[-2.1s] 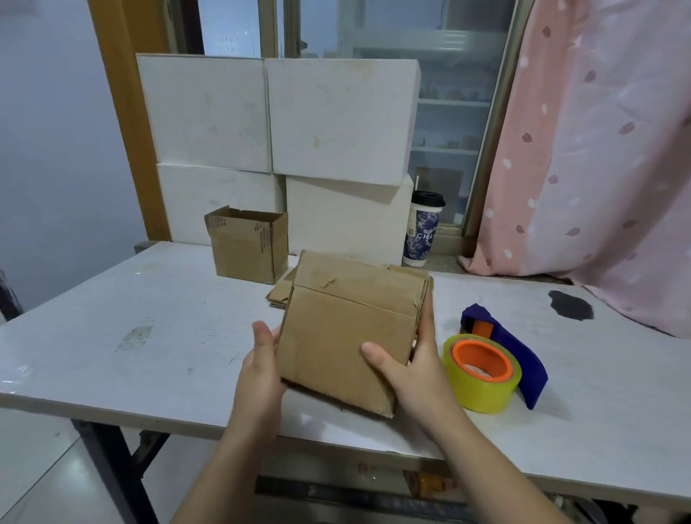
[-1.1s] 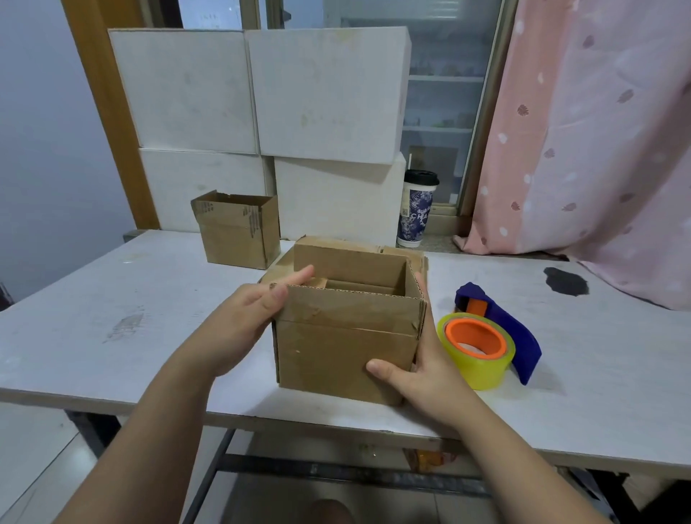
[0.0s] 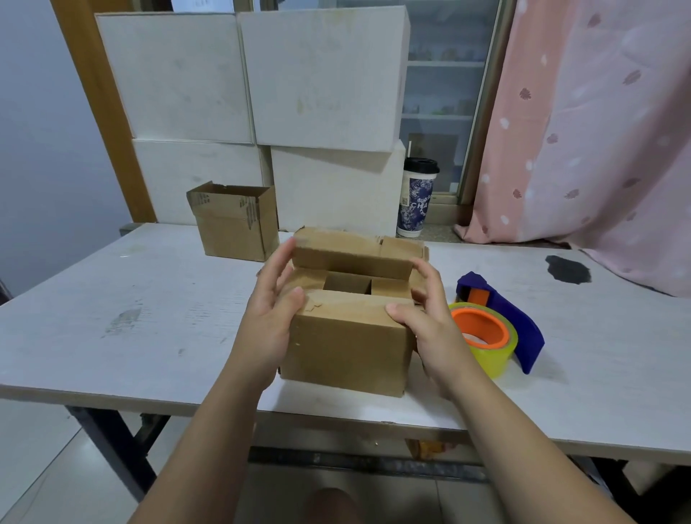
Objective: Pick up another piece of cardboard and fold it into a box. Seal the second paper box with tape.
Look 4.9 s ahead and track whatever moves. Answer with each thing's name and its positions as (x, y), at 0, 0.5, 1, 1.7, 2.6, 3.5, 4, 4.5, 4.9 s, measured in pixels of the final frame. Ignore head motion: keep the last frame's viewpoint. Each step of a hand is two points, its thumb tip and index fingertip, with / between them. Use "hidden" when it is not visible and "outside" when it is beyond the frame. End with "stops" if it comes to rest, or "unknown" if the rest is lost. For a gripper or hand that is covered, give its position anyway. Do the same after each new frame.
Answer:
brown cardboard box: (348, 324) (361, 336) (377, 331) (387, 328) (400, 324) (377, 321) stops
blue and orange tape dispenser with yellow roll: (488, 327) (488, 327) (483, 327) (492, 322) (434, 224) (396, 249) (400, 240) (429, 236) (434, 236)
left hand: (298, 281)/(299, 233) (359, 302)/(359, 294) (374, 292)/(372, 288) (381, 295)/(377, 285) (391, 292)/(390, 287) (352, 183)/(347, 173) (309, 182)/(318, 148) (278, 238)/(275, 232) (296, 274)/(295, 274)
right hand: (386, 308)/(395, 257) (392, 295)/(390, 287) (479, 313)/(497, 310) (509, 323)/(497, 316) (426, 212)/(430, 176) (377, 224)/(362, 192) (376, 242)/(385, 145) (425, 229)/(419, 188) (448, 215)/(432, 185)

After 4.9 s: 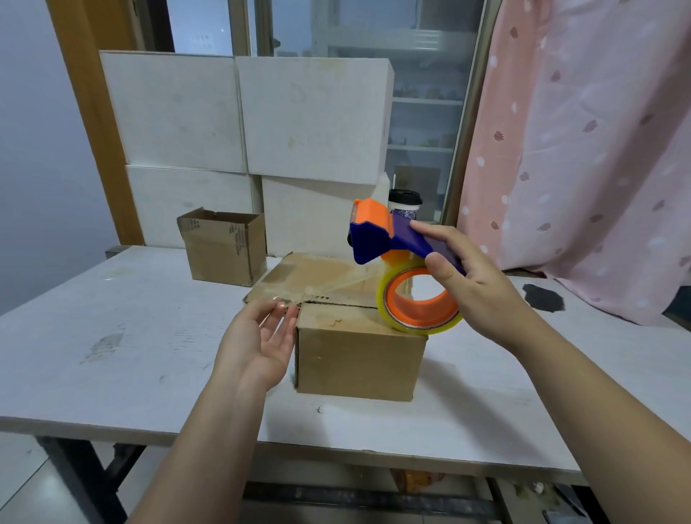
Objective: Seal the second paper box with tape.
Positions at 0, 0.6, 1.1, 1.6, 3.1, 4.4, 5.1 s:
blue and orange tape dispenser with yellow roll: (408, 270) (417, 270) (421, 270) (421, 267) (413, 267) (438, 266) (462, 287)
left hand: (281, 301)/(280, 301) (283, 299)/(286, 300) (289, 303)/(291, 303) (293, 316)/(295, 315) (285, 310)/(292, 292) (372, 309)/(350, 273) (375, 311)/(351, 273)
right hand: (422, 250)/(408, 222) (440, 251)/(427, 222) (448, 256)/(442, 224) (459, 255)/(453, 219) (443, 257)/(443, 220) (457, 242)/(439, 213) (475, 259)/(467, 235)

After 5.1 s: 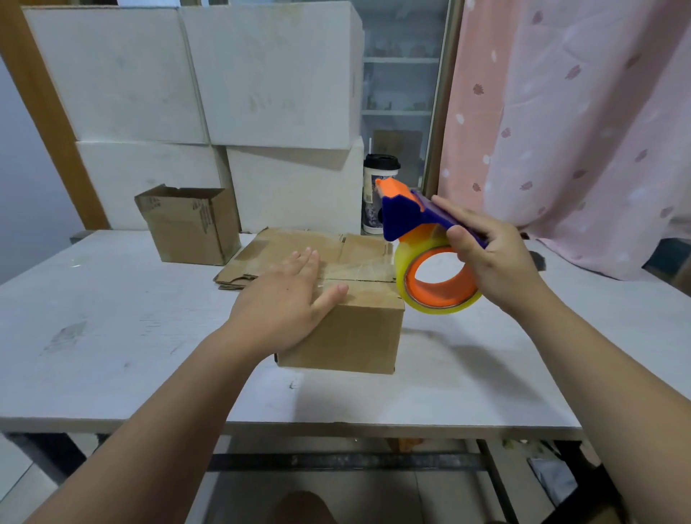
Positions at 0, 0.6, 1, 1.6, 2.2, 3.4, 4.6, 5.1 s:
brown cardboard box: (340, 322) (342, 322) (340, 322) (312, 323) (311, 325) (316, 332) (312, 333) (282, 315)
blue and orange tape dispenser with yellow roll: (430, 251) (440, 269) (435, 293) (399, 295) (418, 294) (445, 311) (454, 305) (454, 287)
left hand: (342, 282)/(319, 244) (340, 281)/(320, 246) (339, 284)/(335, 236) (344, 254)/(326, 281) (349, 261)/(337, 267) (363, 322)/(370, 274) (369, 315)/(370, 268) (393, 323)/(367, 282)
right hand: (441, 220)/(433, 194) (471, 241)/(452, 217) (467, 276)/(444, 249) (420, 278)/(409, 248) (442, 277)/(426, 245) (455, 302)/(443, 262) (446, 302)/(422, 260) (415, 277)/(398, 254)

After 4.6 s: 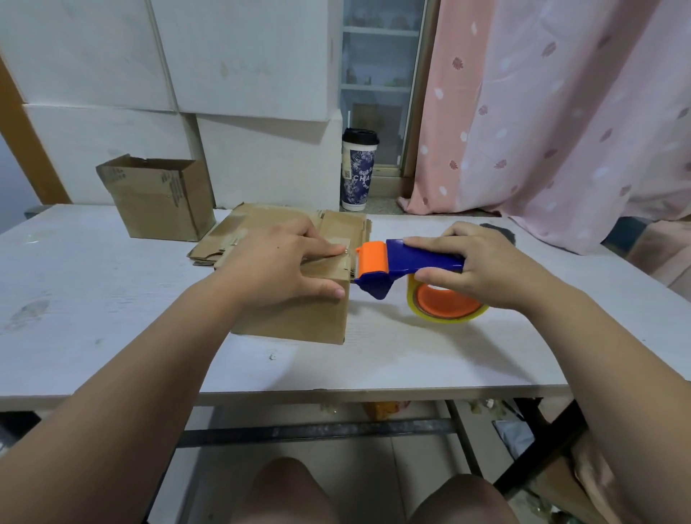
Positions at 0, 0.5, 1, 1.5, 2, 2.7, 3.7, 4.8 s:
brown cardboard box: (292, 305) (261, 288) (262, 287) (256, 281) (258, 274) (257, 273) (258, 275) (283, 292)
blue and orange tape dispenser with yellow roll: (430, 274) (436, 256) (436, 239) (429, 223) (437, 244) (444, 323) (439, 318) (423, 324)
left hand: (347, 285)/(348, 241) (371, 294)/(346, 254) (355, 263)/(342, 254) (364, 274)/(339, 254) (361, 279)/(348, 262) (367, 308)/(352, 276) (347, 287)/(342, 277) (237, 248)/(250, 241)
right hand: (422, 271)/(399, 232) (392, 248)/(376, 227) (376, 234)/(370, 218) (359, 216)/(384, 213) (379, 232)/(382, 234) (418, 273)/(417, 313) (423, 272)/(432, 304) (308, 240)/(306, 240)

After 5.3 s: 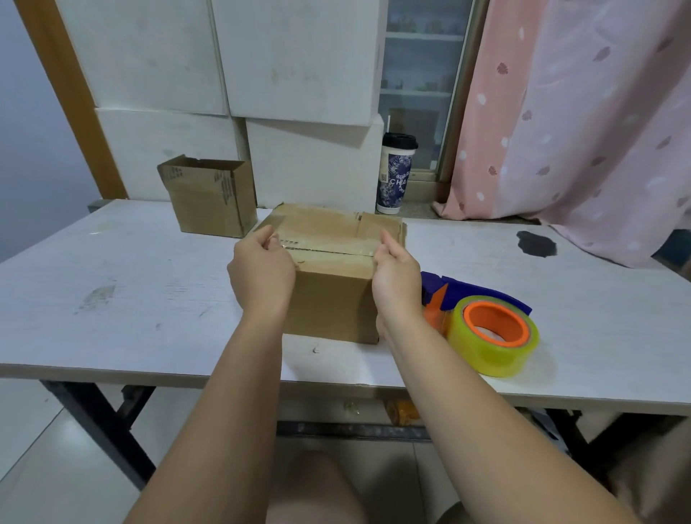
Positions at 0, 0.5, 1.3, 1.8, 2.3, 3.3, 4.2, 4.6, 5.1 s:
brown cardboard box: (329, 292) (347, 291) (348, 296) (370, 305) (385, 296) stops
blue and orange tape dispenser with yellow roll: (483, 323) (483, 323) (475, 302) (493, 241) (469, 205) (418, 194) hidden (447, 234) (433, 246)
left hand: (263, 238)/(273, 224) (361, 258)/(358, 248) (344, 250)/(364, 254) (373, 241)/(378, 256) (352, 208)/(386, 228) (361, 233)/(369, 240) (355, 244)/(362, 246) (349, 245)/(360, 262) (336, 265)/(346, 261)
right hand: (382, 246)/(382, 230) (442, 238)/(422, 224) (480, 309)/(481, 313) (479, 252)/(466, 251) (452, 196)/(458, 202) (406, 224)/(423, 155) (414, 219)/(404, 152) (443, 224)/(439, 162) (435, 202)/(429, 161)

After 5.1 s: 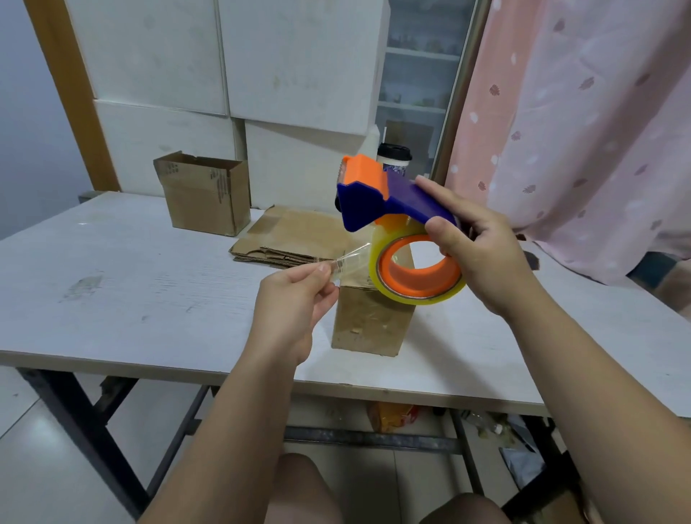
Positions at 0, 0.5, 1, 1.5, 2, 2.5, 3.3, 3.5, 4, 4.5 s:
brown cardboard box: (373, 300) (373, 300) (373, 300) (373, 300) (373, 300) (373, 300) (374, 310) (382, 318) stops
left hand: (326, 267)/(336, 263) (323, 267)/(329, 269) (315, 276)/(323, 275) (323, 276)/(327, 285) (329, 269)/(333, 283) (335, 271)/(339, 293) (352, 295)/(339, 267) (387, 290)/(364, 250) (376, 299)/(362, 276) (363, 295)/(357, 279)
right hand: (422, 210)/(419, 171) (440, 203)/(429, 169) (432, 220)/(425, 195) (449, 221)/(432, 194) (446, 233)/(432, 195) (435, 240)/(426, 198) (426, 233)/(423, 192) (421, 230)/(419, 191) (406, 222)/(395, 171) (393, 218)/(373, 180)

